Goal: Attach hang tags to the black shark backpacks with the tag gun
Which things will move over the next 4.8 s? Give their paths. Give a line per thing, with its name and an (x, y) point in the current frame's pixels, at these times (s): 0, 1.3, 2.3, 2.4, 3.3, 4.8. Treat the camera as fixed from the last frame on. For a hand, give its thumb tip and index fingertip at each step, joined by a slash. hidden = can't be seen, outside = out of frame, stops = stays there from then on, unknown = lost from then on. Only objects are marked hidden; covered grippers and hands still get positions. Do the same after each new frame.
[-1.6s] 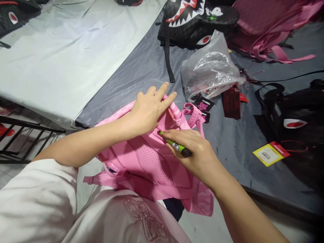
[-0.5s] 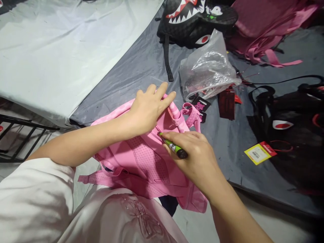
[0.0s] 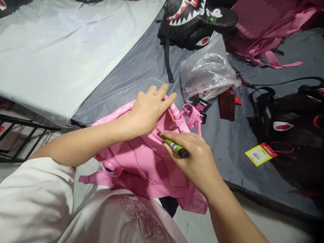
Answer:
pink backpack: (150, 159) (137, 171) (142, 165) (142, 165) (131, 162) (127, 159)
green pen-shaped tool: (174, 146) (131, 112) (132, 108) (132, 107) (134, 135) (122, 142)
left hand: (157, 123)/(174, 95) (113, 137)/(109, 98) (112, 131)/(116, 94) (110, 129)/(116, 94) (107, 126)/(116, 97) (108, 128)/(118, 97)
right hand: (165, 142)/(160, 136) (122, 131)/(124, 108) (124, 127)/(125, 108) (124, 127)/(125, 107) (124, 141)/(122, 118) (119, 143)/(113, 135)

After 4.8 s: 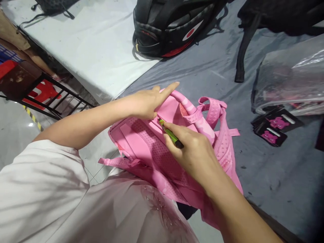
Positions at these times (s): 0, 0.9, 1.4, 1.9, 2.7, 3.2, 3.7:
pink backpack: (167, 152) (168, 152) (166, 149) (173, 149) (174, 156) (171, 165) (164, 162)
green pen-shaped tool: (170, 134) (169, 135) (164, 136) hidden hidden (238, 151) (189, 127)
black and pink card tag: (280, 122) (280, 122) (280, 122) (280, 122) (299, 122) (194, 136) (169, 122)
left hand: (154, 115)/(179, 83) (154, 115)/(179, 82) (157, 114)/(178, 82) (160, 111)/(177, 81) (157, 113)/(178, 82) (155, 115)/(178, 83) (155, 114)/(178, 83)
right hand: (168, 134)/(161, 124) (166, 134)/(161, 123) (162, 134)/(159, 123) outside (296, 136)/(287, 137) (210, 138)/(203, 117) (180, 122)/(172, 123)

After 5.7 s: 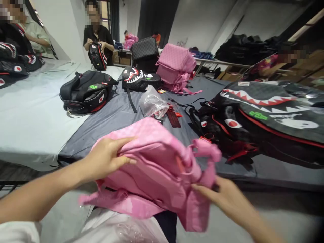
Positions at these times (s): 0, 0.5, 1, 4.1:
pink backpack: (152, 172) outside (190, 91) (205, 98)
green pen-shaped tool: hidden hidden (212, 137) (174, 142)
black shark backpack: (87, 92) (87, 92) (87, 92) (97, 107)
left hand: (137, 155)/(133, 142) outside (183, 101)/(184, 99) (109, 121)/(104, 116)

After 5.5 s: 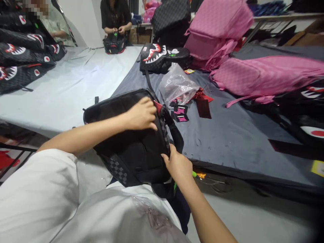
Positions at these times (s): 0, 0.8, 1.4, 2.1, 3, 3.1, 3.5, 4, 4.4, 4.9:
green pen-shaped tool: hidden (169, 132) (178, 131) (172, 126) (164, 125) (164, 125) (164, 128) (171, 126) (169, 128) (168, 136)
black shark backpack: (133, 140) (128, 122) (124, 123) (123, 122) (139, 127) (140, 127) (139, 127) (128, 125) (128, 125) (133, 130)
left hand: (156, 128)/(146, 118) (157, 137)/(156, 135) (153, 123)/(149, 124) (152, 124)/(146, 126) (149, 120)/(146, 123) (148, 121)/(146, 123) (148, 121)/(146, 123) (149, 122)/(146, 124) (148, 124)/(145, 125) (146, 112)/(134, 111)
right hand: (164, 154)/(169, 146) (156, 131)/(152, 127) (161, 123)/(162, 128) (155, 121)/(156, 126) (153, 121)/(154, 127) (153, 121)/(154, 127) (153, 121)/(154, 127) (156, 121)/(156, 125) (154, 122)/(154, 126) (156, 126)/(158, 120)

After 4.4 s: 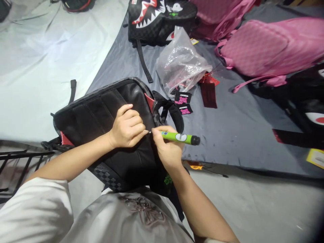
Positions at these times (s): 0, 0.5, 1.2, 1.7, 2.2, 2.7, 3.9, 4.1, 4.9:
green pen-shaped tool: (177, 137) (178, 153) (179, 197) (184, 194) (186, 168) (177, 155) (164, 153) stops
black shark backpack: (116, 135) (125, 145) (141, 194) (139, 168) (140, 165) (138, 160) (135, 157) (133, 158) (134, 155)
left hand: (146, 131)/(141, 131) (142, 117)/(124, 114) (152, 150)/(165, 142) (148, 142)/(173, 114) (151, 141)/(177, 111) (150, 136)/(174, 107) (153, 130)/(176, 102) (152, 132)/(175, 101) (152, 132)/(173, 102)
right hand: (155, 127)/(155, 133) (159, 138)/(161, 127) (159, 172)/(156, 166) (162, 175)/(159, 160) (165, 157)/(170, 150) (162, 153)/(165, 147) (163, 154)/(154, 151) (163, 153)/(153, 151) (164, 153)/(151, 149)

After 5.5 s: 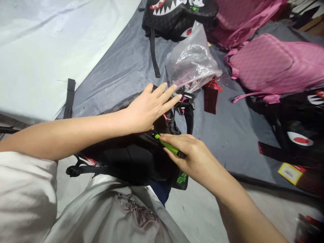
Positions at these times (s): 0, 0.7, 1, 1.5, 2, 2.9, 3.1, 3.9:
green pen-shaped tool: (169, 145) (166, 144) (169, 147) (152, 144) (151, 138) (143, 129) stops
black shark backpack: (132, 143) (133, 144) (135, 145) (137, 156) (136, 159) (130, 150) (131, 149) (128, 152)
left hand: (154, 126)/(184, 97) (153, 124)/(181, 97) (152, 126)/(182, 98) (129, 126)/(163, 87) (126, 115)/(157, 88) (125, 112)/(152, 85) (126, 116)/(153, 85) (125, 112)/(148, 81)
right hand: (164, 145)/(153, 140) (164, 146)/(155, 139) (165, 148)/(157, 140) (149, 143)/(144, 136) (149, 139)/(145, 131) (142, 131)/(136, 123) stops

